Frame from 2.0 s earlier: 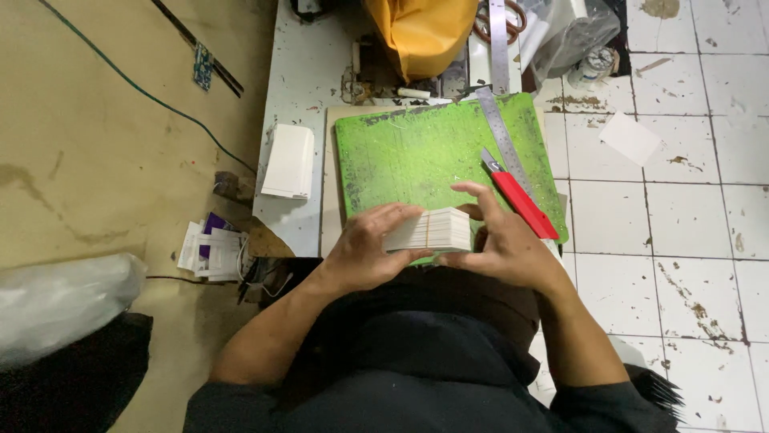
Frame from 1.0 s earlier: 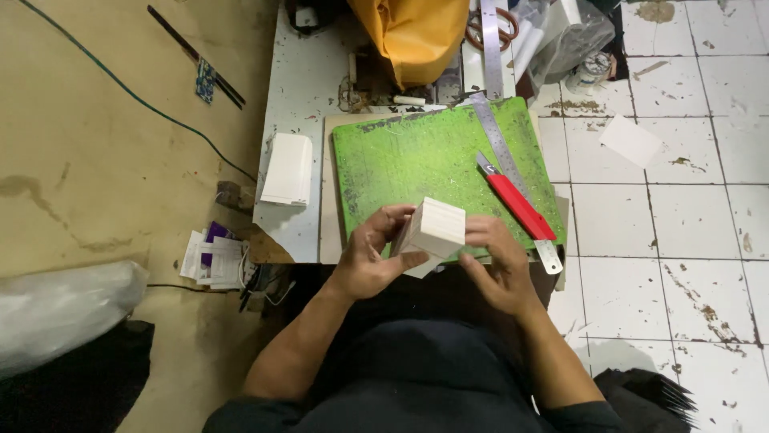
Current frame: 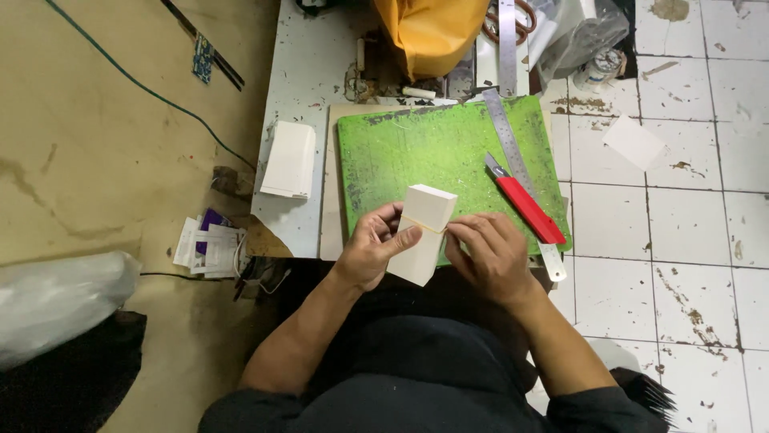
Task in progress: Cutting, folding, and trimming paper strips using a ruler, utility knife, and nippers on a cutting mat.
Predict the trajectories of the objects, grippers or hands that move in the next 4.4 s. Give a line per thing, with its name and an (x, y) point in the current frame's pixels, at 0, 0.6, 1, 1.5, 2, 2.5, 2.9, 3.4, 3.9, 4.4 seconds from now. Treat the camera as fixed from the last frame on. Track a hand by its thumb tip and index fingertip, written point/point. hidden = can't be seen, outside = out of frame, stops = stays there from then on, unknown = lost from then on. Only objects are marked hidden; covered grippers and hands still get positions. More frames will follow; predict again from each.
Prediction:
rubber band: (427, 226) (494, 228) (438, 226) (430, 219) (421, 227) (448, 229) hidden hidden hidden hidden
left hand: (422, 230)/(423, 210) (430, 264)/(424, 217) (430, 254)/(419, 209) (425, 245)/(417, 208) (430, 259)/(415, 202) (411, 250)/(419, 206) (404, 257)/(413, 218) (375, 256)/(371, 200) (375, 258)/(370, 202) (386, 244)/(397, 205)
right hand: (444, 232)/(443, 224) (470, 265)/(498, 197) (426, 264)/(434, 226) (423, 260)/(432, 229) (420, 256)/(431, 220) (427, 263)/(458, 195) (429, 257)/(423, 216) (429, 250)/(423, 211) stops

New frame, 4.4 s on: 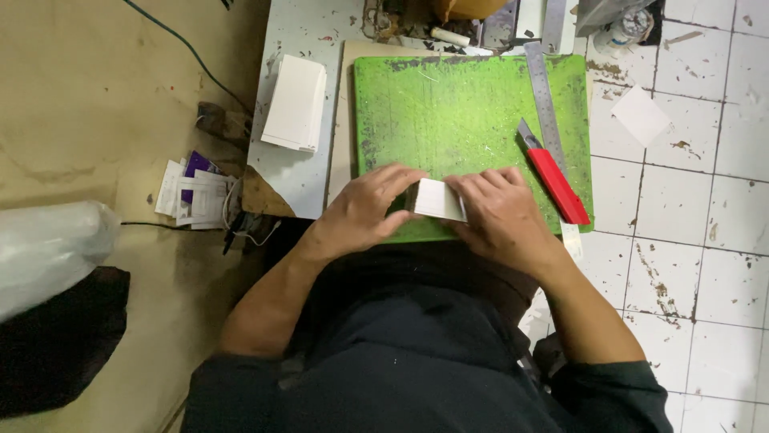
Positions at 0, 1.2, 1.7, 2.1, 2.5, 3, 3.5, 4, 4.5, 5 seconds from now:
stack of white paper strips: (441, 201) (530, 235) (529, 234) (536, 233) (451, 201) (447, 185) (449, 177) (464, 182) (464, 168) (462, 166)
rubber band: hidden (550, 243) (548, 238) (504, 225) (445, 208) (445, 189) (447, 181) (462, 186) (466, 180) (464, 179)
red utility knife: (554, 177) (554, 177) (554, 177) (554, 177) (553, 169) (549, 204) stops
steel ruler: (550, 142) (550, 142) (550, 142) (550, 142) (550, 142) (553, 137) (560, 160) (506, 189) (505, 180) (494, 178)
left hand: (408, 215)/(426, 174) (448, 222)/(452, 180) (454, 236)/(460, 191) (502, 261)/(490, 209) (446, 225)/(447, 182) (434, 210)/(443, 166) (433, 202)/(449, 152) (453, 206)/(466, 159) (447, 204)/(470, 156) (445, 204)/(467, 153)
right hand: (452, 226)/(447, 180) (513, 253)/(562, 232) (512, 251)/(554, 230) (525, 254)/(544, 207) (541, 190)/(563, 165) (551, 193)/(580, 181) (571, 241)/(568, 236) (507, 294)/(504, 267) (512, 297)/(519, 267) (504, 295)/(512, 270)

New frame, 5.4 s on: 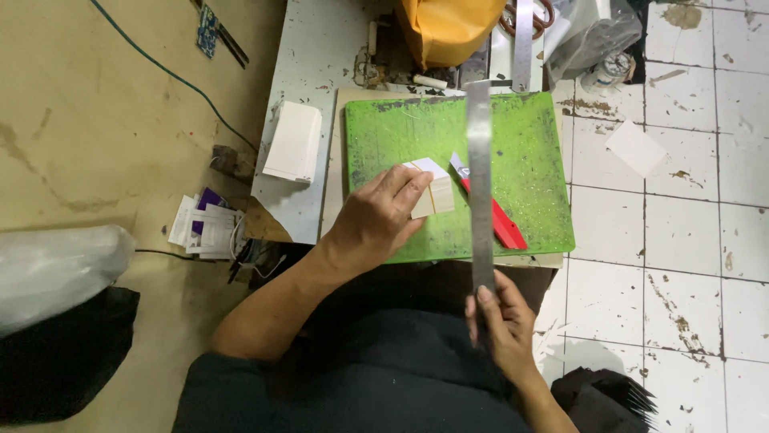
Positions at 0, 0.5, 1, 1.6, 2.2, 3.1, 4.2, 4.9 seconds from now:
stack of white paper strips: (431, 188) (429, 188) (429, 186) (427, 184) (426, 185) (426, 189) (450, 236) (433, 191)
rubber band: (433, 198) (431, 199) (431, 197) (430, 195) (427, 195) (426, 196) (424, 213) (434, 196)
steel ruler: (481, 208) (483, 199) (470, 199) (454, 204) (460, 202) (458, 209) (524, 156) (519, 147)
left hand: (418, 220)/(429, 173) (417, 221)/(428, 173) (416, 218)/(429, 173) (417, 215)/(427, 167) (412, 213)/(423, 171) (413, 219)/(424, 170) (425, 241)/(435, 198) (418, 213)/(434, 179)
right hand: (483, 293)/(477, 269) (488, 299)/(484, 273) (481, 305)/(488, 274) (471, 300)/(473, 268) (478, 303)/(481, 273) (472, 296)/(464, 267) (532, 232)/(539, 212) (541, 211)/(561, 200)

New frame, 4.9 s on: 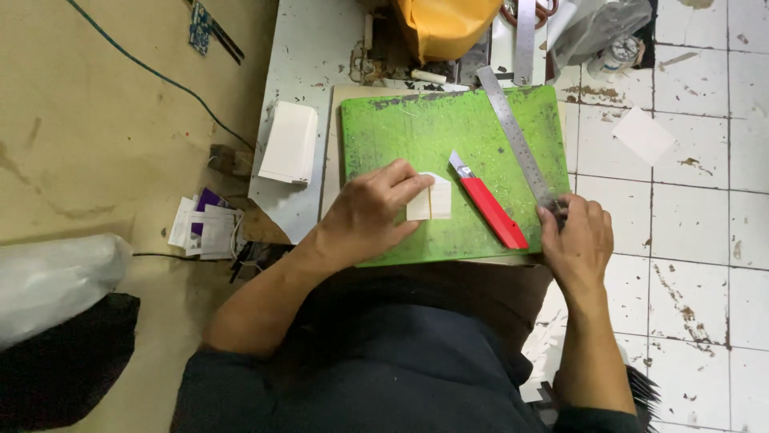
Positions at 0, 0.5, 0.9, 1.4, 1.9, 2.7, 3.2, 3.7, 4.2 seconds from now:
steel ruler: (519, 147) (527, 149) (509, 169) (471, 191) (464, 193) (453, 196) (471, 203) (458, 205) (460, 196)
right hand: (541, 213)/(563, 201) (548, 213)/(575, 197) (511, 275)/(515, 271) (473, 298)/(481, 275) (471, 296)/(477, 271) (464, 294)/(466, 264) (467, 288)/(462, 267) (458, 292)/(456, 269) (461, 296)/(468, 268)

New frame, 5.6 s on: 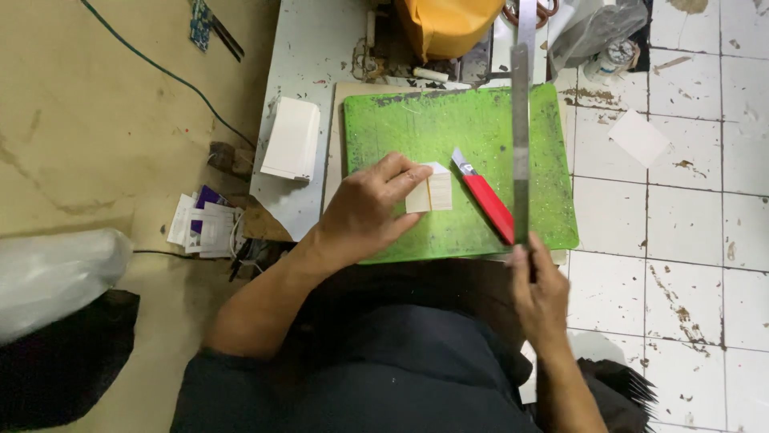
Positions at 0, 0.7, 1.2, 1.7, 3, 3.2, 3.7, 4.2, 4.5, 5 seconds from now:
stack of white paper strips: (429, 189) (450, 245) (443, 259) (457, 257) (477, 265) (490, 266) (487, 264) (489, 259) (491, 246) (496, 220)
rubber band: (429, 194) (435, 241) (443, 259) (459, 257) (487, 241) hidden hidden hidden hidden (502, 207)
red utility knife: (485, 201) (485, 201) (485, 201) (485, 201) (485, 201) (485, 201) (485, 201) (486, 190) (534, 205) (513, 300)
left hand: (418, 212)/(429, 174) (429, 243)/(445, 201) (450, 244)/(461, 223) (464, 249)/(480, 223) (494, 267)/(505, 253) (496, 268)/(504, 254) (493, 268)/(497, 255) (493, 258)/(497, 254) (493, 246)/(499, 239) (496, 233)/(510, 221)
right hand: (516, 254)/(520, 229) (467, 277)/(484, 229) (446, 272)/(449, 264) (466, 270)/(461, 265) (472, 281)/(465, 271) (495, 286)/(488, 275) (561, 243)/(565, 232) (488, 214)/(499, 183) (529, 216)/(530, 186) (507, 314)/(516, 289)

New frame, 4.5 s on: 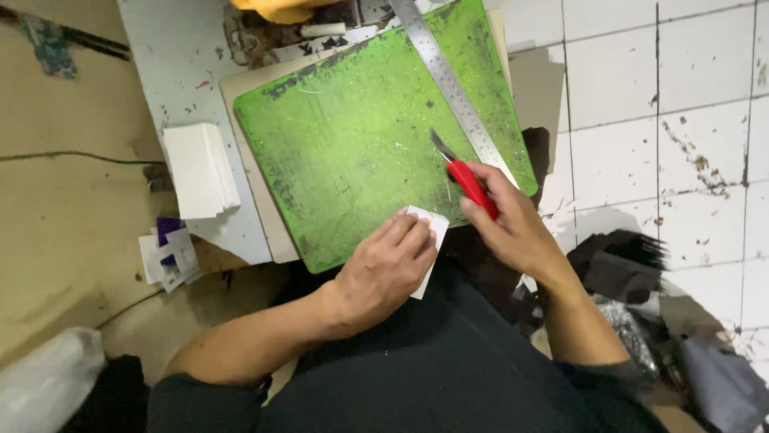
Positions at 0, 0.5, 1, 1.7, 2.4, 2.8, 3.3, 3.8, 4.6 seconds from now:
stack of white paper strips: (427, 248) (424, 221) (433, 215) stops
red utility knife: (470, 184) (476, 274) (467, 269) (464, 267) (464, 270) (463, 270) (463, 268) (470, 257) (465, 264)
left hand: (429, 248)/(435, 237) (425, 239)/(441, 216) (433, 237)/(449, 215) stops
right hand: (462, 204)/(460, 164) (468, 295)/(476, 263) (465, 284)/(471, 254) (465, 277)/(471, 249) (464, 283)/(471, 260) (463, 286)/(470, 265) (465, 287)/(474, 271) (468, 281)/(475, 262) (460, 275)/(468, 250)

